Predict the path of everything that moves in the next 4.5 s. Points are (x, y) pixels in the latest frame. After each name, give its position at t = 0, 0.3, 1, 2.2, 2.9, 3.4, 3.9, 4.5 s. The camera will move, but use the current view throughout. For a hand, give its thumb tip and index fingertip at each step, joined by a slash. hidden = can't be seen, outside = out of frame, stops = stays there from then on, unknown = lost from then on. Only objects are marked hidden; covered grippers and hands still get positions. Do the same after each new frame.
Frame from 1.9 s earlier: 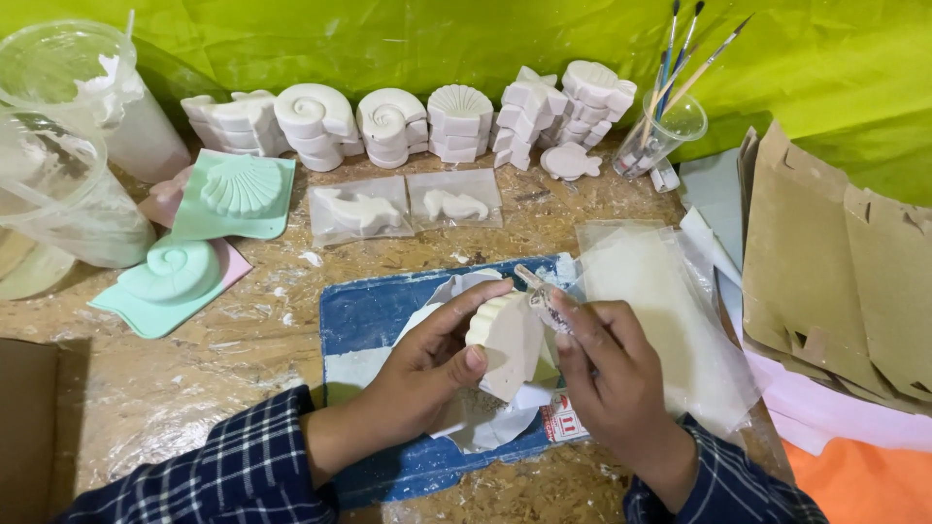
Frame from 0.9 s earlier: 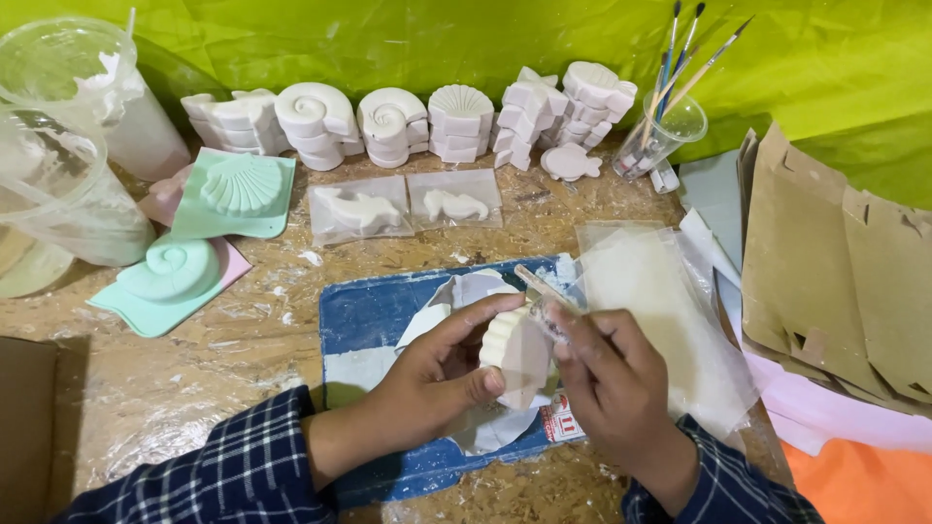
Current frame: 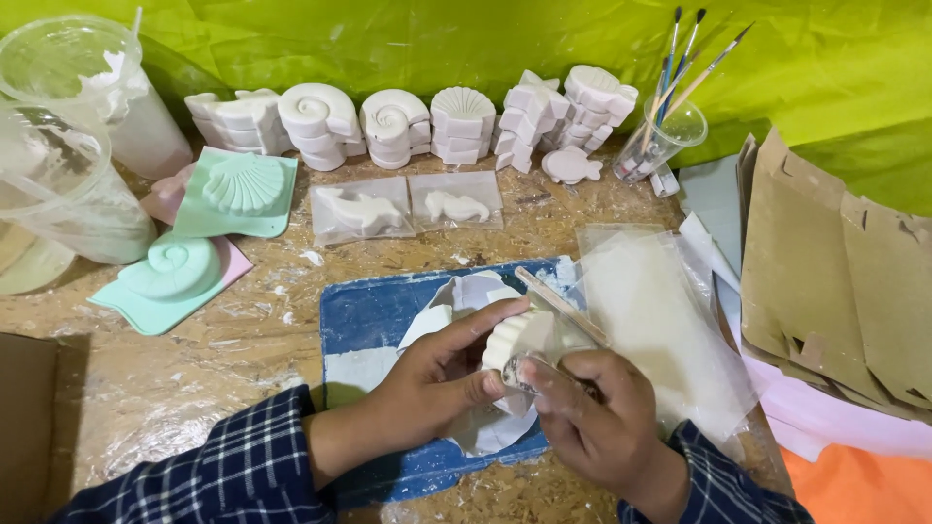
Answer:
white plaster scallop shell: (521, 345) (520, 346) (520, 349) (511, 337) (499, 320) (492, 308) (499, 316) (506, 322)
plaster-speckled utility knife: (536, 376) (540, 372) (540, 377) (544, 353) (546, 334) (549, 323) (546, 344) (539, 371)
left hand: (499, 382)/(524, 302) (499, 388)/(523, 301) (507, 401)/(526, 297) (497, 380)/(510, 281) (486, 360)/(491, 264) (483, 351)/(476, 253) (488, 361)/(487, 257) (487, 366)/(489, 265)
right hand: (549, 386)/(535, 362) (545, 386)/(538, 365) (552, 395)/(539, 362) (562, 366)/(556, 339) (563, 352)/(554, 323) (563, 349)/(556, 312) (558, 358)/(550, 336) (546, 388)/(530, 365)

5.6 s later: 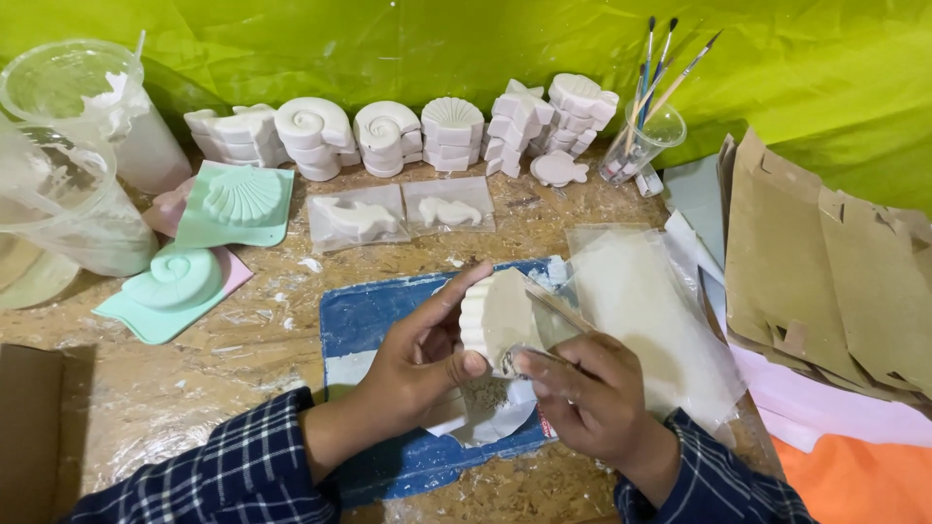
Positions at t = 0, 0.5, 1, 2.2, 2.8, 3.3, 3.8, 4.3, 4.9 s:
white plaster scallop shell: (501, 320) (502, 322) (502, 327) (510, 333) (511, 345) stops
plaster-speckled utility knife: (532, 362) (531, 361) (533, 339) (529, 367) (545, 321) (532, 361) (530, 350) stops
left hand: (483, 360)/(486, 266) (483, 366)/(490, 271) (486, 369)/(493, 273) (494, 376)/(504, 282) (498, 387)/(508, 291) stops
right hand: (539, 374)/(524, 355) (536, 374)/(523, 352) (543, 355)/(535, 330) (534, 381)/(524, 364) (550, 348)/(544, 317) (538, 378)/(528, 359) (536, 365)/(526, 342) stops

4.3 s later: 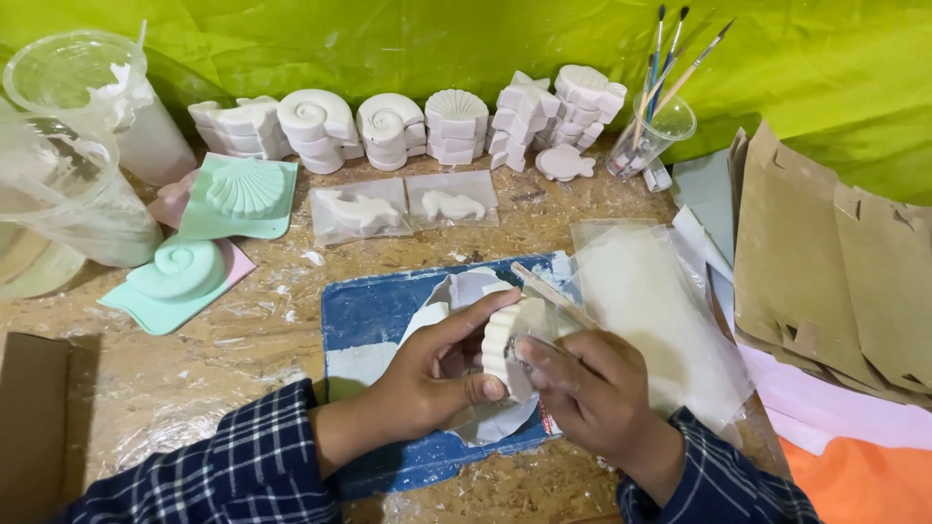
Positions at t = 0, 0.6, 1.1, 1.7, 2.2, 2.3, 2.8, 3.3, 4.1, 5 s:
white plaster scallop shell: (511, 346) (511, 345) (503, 323) (490, 312) (491, 314) (490, 313) (491, 317) (493, 323) (498, 336) (493, 320)
plaster-speckled utility knife: (533, 346) (535, 341) (526, 358) (531, 331) (534, 331) (538, 312) (539, 308) (540, 317) (531, 334) (536, 312)
left hand: (503, 390)/(514, 293) (499, 388)/(512, 290) (486, 364)/(492, 271) (475, 349)/(478, 261) (473, 349)/(480, 261) (471, 347)/(483, 261) (472, 348)/(482, 263) (473, 357)/(487, 269) (474, 362)/(501, 279) (472, 348)/(489, 267)
right hand: (537, 366)/(528, 342) (538, 362)/(532, 343) (536, 372)/(520, 352) (542, 355)/(531, 330) (546, 350)/(536, 325) (551, 334)/(539, 303) (550, 330)/(540, 297) (548, 338)/(541, 311) (543, 352)/(533, 330) (546, 337)/(541, 310)

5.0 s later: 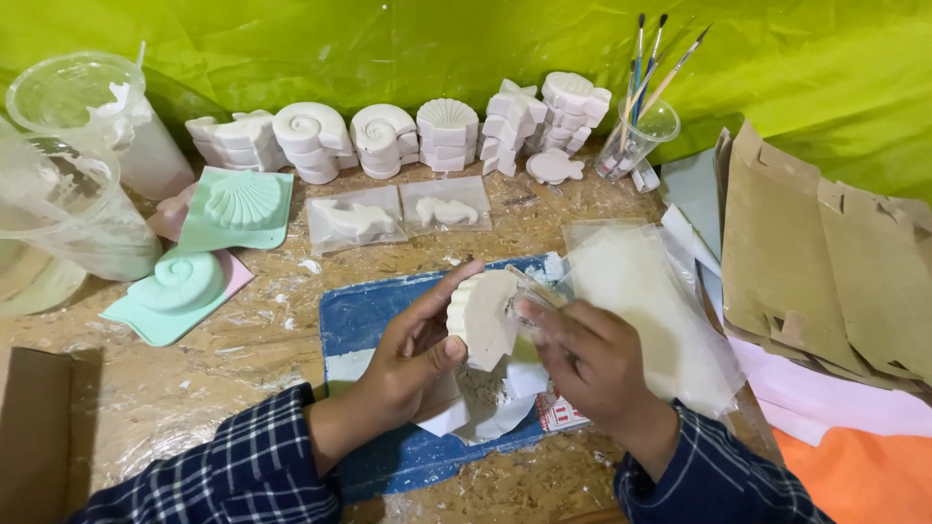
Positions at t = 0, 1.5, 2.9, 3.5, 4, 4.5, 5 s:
white plaster scallop shell: (484, 317) (499, 337) (472, 297) (450, 273) (469, 296) (459, 295) (453, 284)
plaster-speckled utility knife: (527, 309) (539, 306) (570, 269) (560, 268) (551, 266) (512, 287) (506, 279)
left hand: (464, 345)/(479, 266) (477, 367)/(499, 283) (436, 304)/(474, 248) (407, 241)/(461, 239) (438, 248)/(482, 264) (421, 249)/(471, 258) (401, 248)/(463, 247)
right hand: (538, 333)/(531, 306) (546, 331)/(539, 295) (567, 282)/(594, 235) (548, 281)/(569, 248) (552, 277)/(554, 249) (518, 284)/(519, 274) (514, 289)/(515, 267)

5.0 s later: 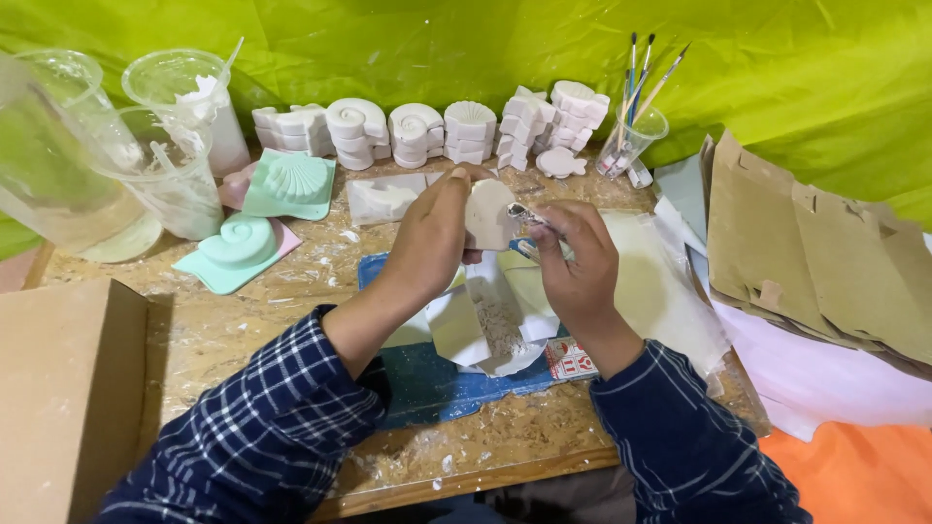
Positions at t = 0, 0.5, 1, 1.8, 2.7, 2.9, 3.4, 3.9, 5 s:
plaster-speckled utility knife: (530, 220) (529, 229) (523, 241) (528, 235) (537, 232) (533, 237) (524, 252) (515, 258) (519, 262)
left hand: (455, 178)/(498, 190) (452, 180)/(498, 183) (453, 186)/(496, 186) (451, 193)/(497, 186) (451, 202)/(492, 179) (450, 199)/(487, 171) (454, 202)/(488, 174) (453, 201)/(488, 171) (461, 213)/(493, 178)
right hand: (536, 227)/(537, 210) (528, 234)/(530, 218) (520, 241)/(522, 230) (527, 240)/(532, 234) (536, 239)/(543, 240) (536, 241)/(539, 244) (522, 253)/(525, 257) (519, 263)/(524, 269) (520, 263)/(525, 266)

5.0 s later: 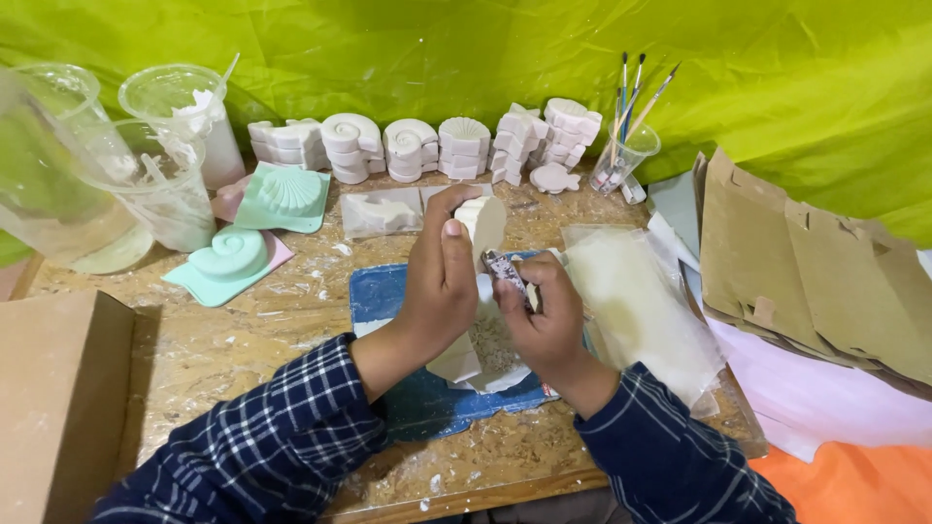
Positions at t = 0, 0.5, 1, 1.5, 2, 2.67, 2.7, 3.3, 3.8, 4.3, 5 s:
plaster-speckled utility knife: (505, 275) (501, 283) (504, 279) (517, 264) (524, 253) (508, 284) (504, 296) (512, 286) (507, 298) (510, 291) (520, 278)
right hand: (507, 277)/(511, 279) (501, 285)/(510, 283) (504, 283)/(512, 282) (518, 268)/(520, 271) (523, 256)/(533, 259) (511, 284)/(515, 283) (503, 296)/(508, 294) (513, 286)/(515, 283) (504, 300)/(509, 297) (507, 292)/(514, 292) (516, 277)/(518, 276)

